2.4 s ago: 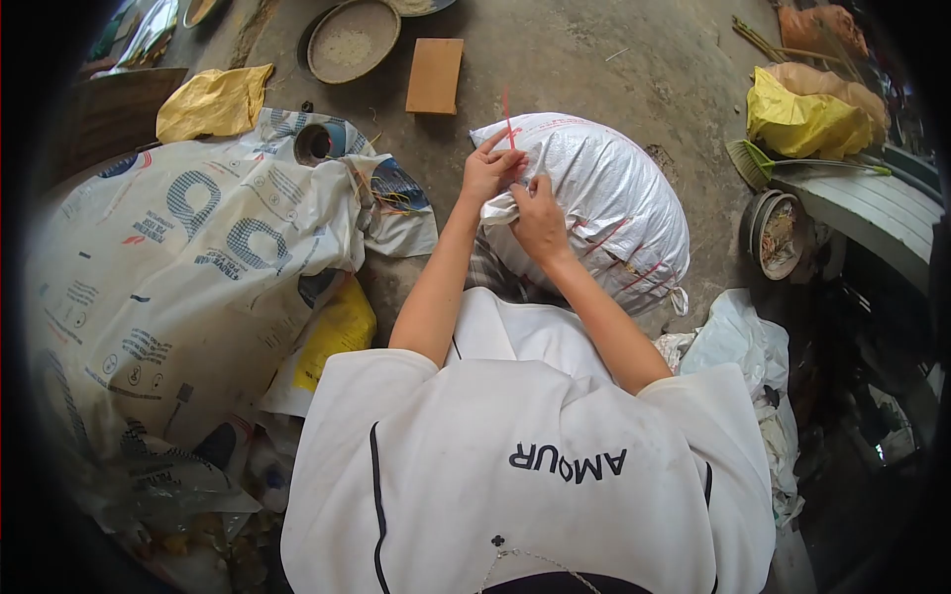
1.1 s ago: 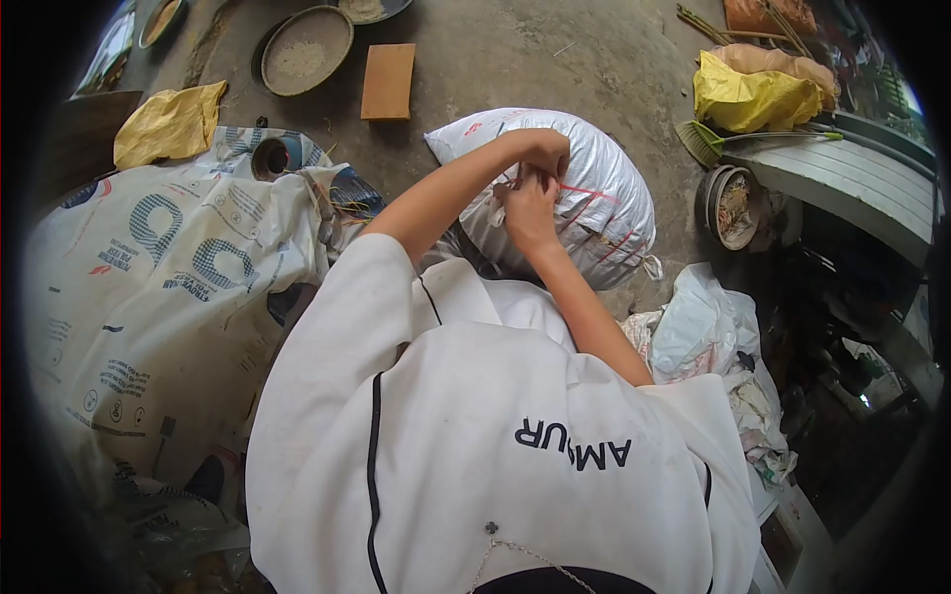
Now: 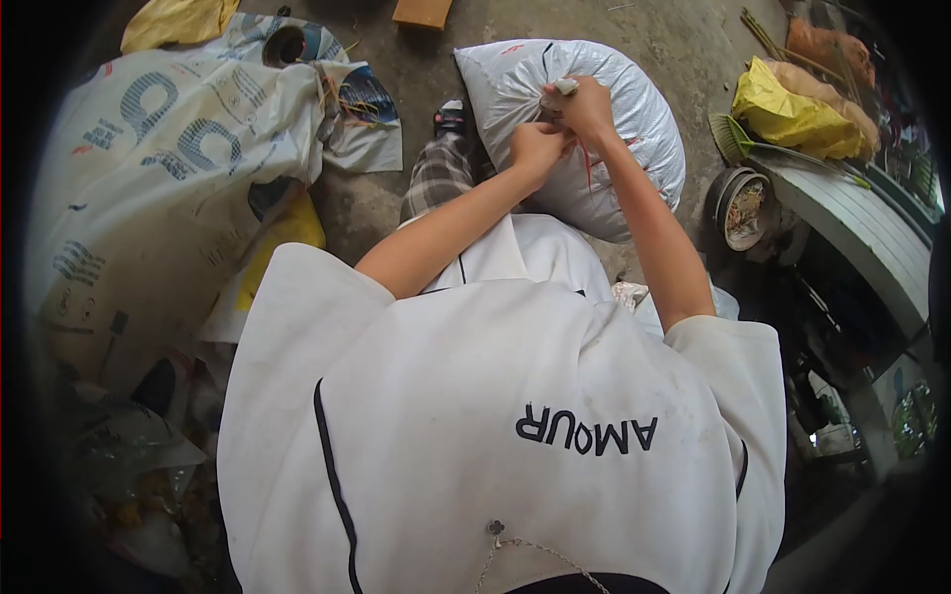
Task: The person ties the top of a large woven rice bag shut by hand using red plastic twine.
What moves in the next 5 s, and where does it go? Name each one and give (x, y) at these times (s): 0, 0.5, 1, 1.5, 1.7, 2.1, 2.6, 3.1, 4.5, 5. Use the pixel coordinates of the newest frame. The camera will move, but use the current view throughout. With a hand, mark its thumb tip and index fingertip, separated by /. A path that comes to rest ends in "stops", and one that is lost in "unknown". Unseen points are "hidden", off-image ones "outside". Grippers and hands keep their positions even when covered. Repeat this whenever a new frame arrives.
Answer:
white woven rice sack: (587, 134) (580, 141) (593, 135) (616, 145) (624, 148) (620, 148) (625, 154) (622, 143) (627, 148) (623, 154)
red plastic twine: (585, 160) (532, 166) (532, 93) (580, 104) (585, 106) (605, 59) (622, 66) (619, 128) (622, 144) (614, 118)
left hand: (573, 135)/(571, 140) (546, 122)/(549, 130) (516, 81)/(517, 79) (575, 88)/(572, 84) (581, 94)/(579, 89) (586, 105)/(585, 104) (581, 111)/(601, 110) (551, 113)/(572, 93) (568, 116)/(601, 120) (580, 120)/(580, 115)
right hand: (544, 84)/(556, 93) (544, 86)/(560, 91) (552, 114)/(553, 109) (547, 108)/(565, 98) (552, 104)/(578, 100) (550, 102)/(558, 103) (561, 98)/(564, 104) (564, 98)/(563, 106) (617, 142)/(602, 141) (649, 119)/(635, 114)

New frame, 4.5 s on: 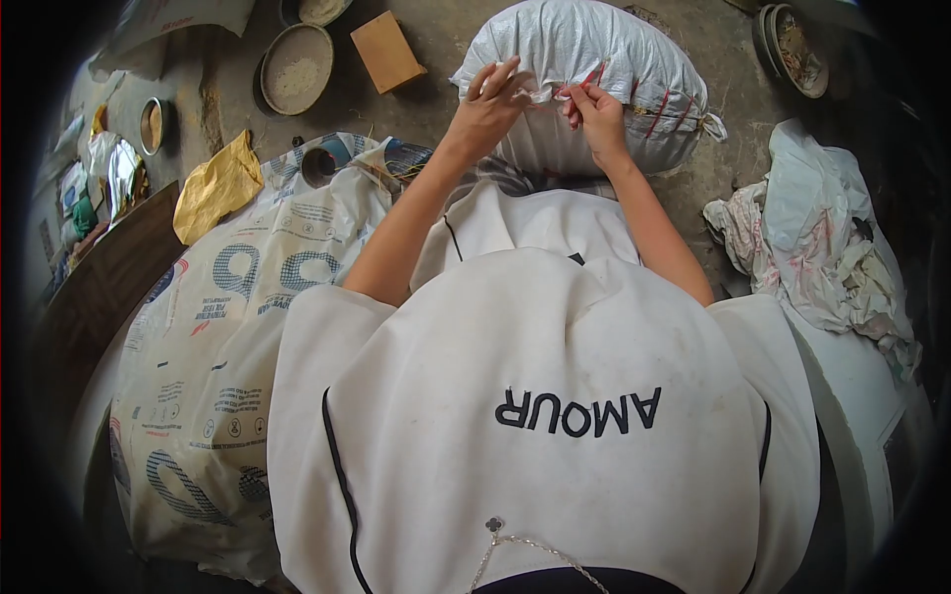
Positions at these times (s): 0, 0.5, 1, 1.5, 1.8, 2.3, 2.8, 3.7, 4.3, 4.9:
white woven rice sack: (582, 86) (590, 91) (597, 91) (595, 91) (588, 87) (578, 88) (578, 90) (557, 92) (570, 89) (573, 91)
red plastic twine: (580, 85) (553, 68) (526, 55) (544, 76) (549, 93) (531, 107) (531, 114) (478, 112) (487, 93) (502, 64)
left hand: (508, 104)/(534, 84) (529, 93)/(529, 88) (512, 71)/(515, 78) (525, 85)/(530, 86) (523, 92)/(528, 85) (492, 82)/(491, 76) (465, 120)/(472, 126) (479, 117)/(475, 116) (481, 79)/(480, 67) (498, 70)/(499, 68)
right hand: (573, 87)/(561, 96) (580, 44)/(567, 49) (573, 52)/(558, 60) (566, 69)/(566, 63) (575, 85)/(579, 76) (580, 117)/(583, 122) (564, 142)/(569, 142) (506, 108)/(498, 102) (503, 106)/(506, 105) (520, 73)/(520, 80)

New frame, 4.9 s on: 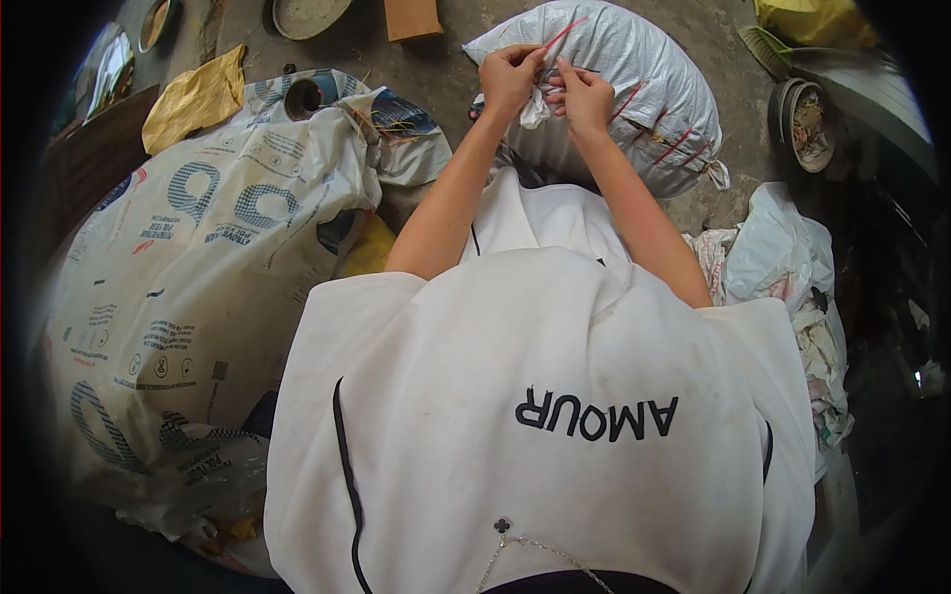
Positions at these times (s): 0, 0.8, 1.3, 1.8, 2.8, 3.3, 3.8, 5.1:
white woven rice sack: (606, 98) (605, 93) (611, 93) (610, 90) (605, 91) (597, 87) (596, 81) (607, 95)
red plastic twine: (547, 48) (547, 67) (549, 66) (529, 71) (527, 74) (535, 77) (545, 86) (541, 104)
left hand: (541, 52)/(541, 50) (541, 55)/(546, 61) (522, 74)/(541, 60) (521, 70)/(519, 63) (523, 72)/(518, 69) (511, 78)/(508, 72) (488, 79)/(482, 81) (486, 77)/(492, 89)
right hand: (561, 62)/(557, 69) (558, 65)/(560, 63) (550, 53)/(540, 57) (532, 65)/(531, 61) (533, 70)/(539, 71) (552, 76)/(560, 83) (578, 95)/(590, 112) (572, 74)/(568, 95)

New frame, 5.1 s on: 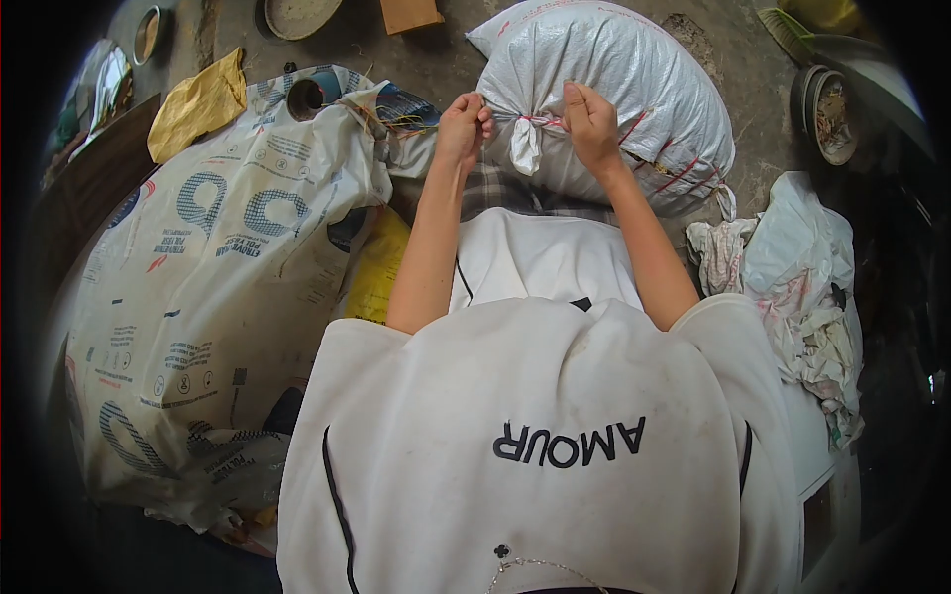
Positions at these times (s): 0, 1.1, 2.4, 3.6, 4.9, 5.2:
red plastic twine: (535, 120) (536, 124) (496, 84) (506, 84) (530, 119) (535, 124)
left hand: (475, 90)/(483, 103) (478, 81)/(488, 87) (485, 80)/(498, 73) (487, 94)/(495, 98) (491, 110)/(486, 102) (506, 122)/(489, 124)
right hand: (567, 87)/(564, 109) (567, 99)/(561, 121) (509, 90)/(514, 80) (524, 66)/(534, 64) (540, 135)/(547, 131) (536, 129)/(543, 129)

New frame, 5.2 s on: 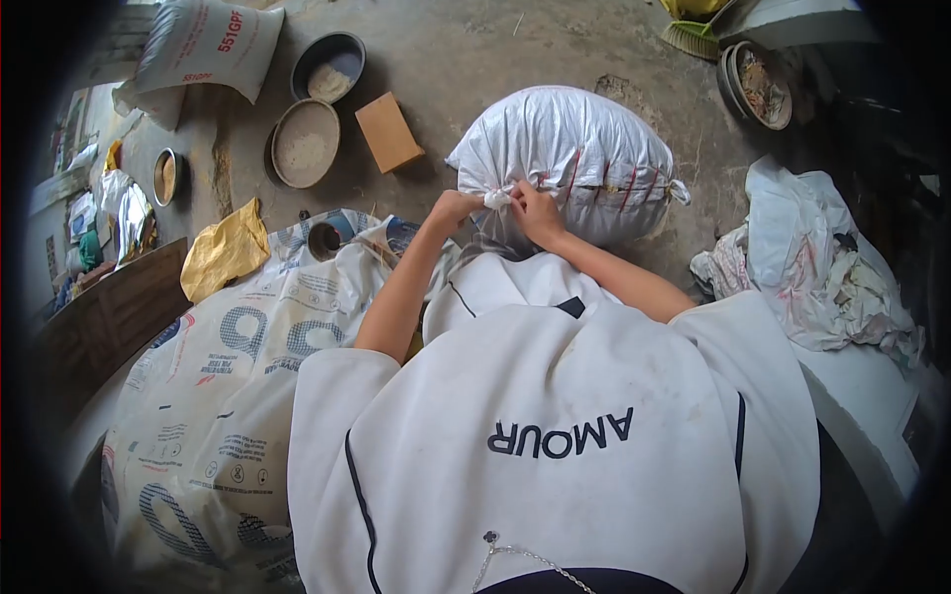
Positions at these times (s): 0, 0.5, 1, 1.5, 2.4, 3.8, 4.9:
white woven rice sack: (565, 163) (568, 163) (573, 169) (570, 183) (559, 178) (575, 190) (535, 178)
left hand: (488, 203)/(477, 209) (497, 206)/(488, 206) (490, 198)/(493, 193) (496, 210)/(497, 206) (502, 201)/(504, 202) (496, 199)/(496, 199) (507, 219)/(496, 219)

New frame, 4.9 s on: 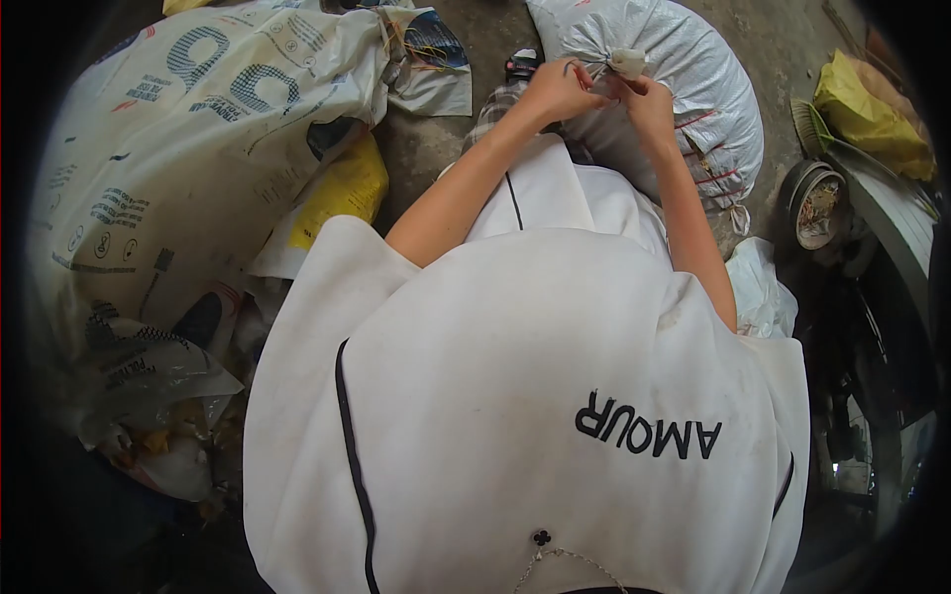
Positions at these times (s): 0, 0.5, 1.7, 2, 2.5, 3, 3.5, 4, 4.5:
white woven rice sack: (666, 97) (671, 111) (677, 132) (680, 128) (680, 112) (655, 92) (643, 85) (660, 103) (673, 107)
red plastic twine: (609, 86) (612, 129) (578, 126) (598, 76) (626, 77) (625, 90) (597, 84) (641, 50) (608, 38)
left hand: (606, 102)/(590, 91) (606, 76)/(600, 63) (603, 59)/(608, 68) (582, 66)/(589, 78) (533, 53)/(532, 53) (476, 41)/(480, 47) (597, 81)/(589, 79) (613, 70)/(617, 57) (615, 88)/(625, 79)
right hand: (612, 74)/(610, 78) (612, 84)/(614, 86) (591, 98)/(596, 96) (626, 88)/(619, 86) (626, 76)/(613, 81) (623, 98)/(622, 102) (586, 92)/(581, 99) (696, 47)/(676, 48) outside/(602, 7)

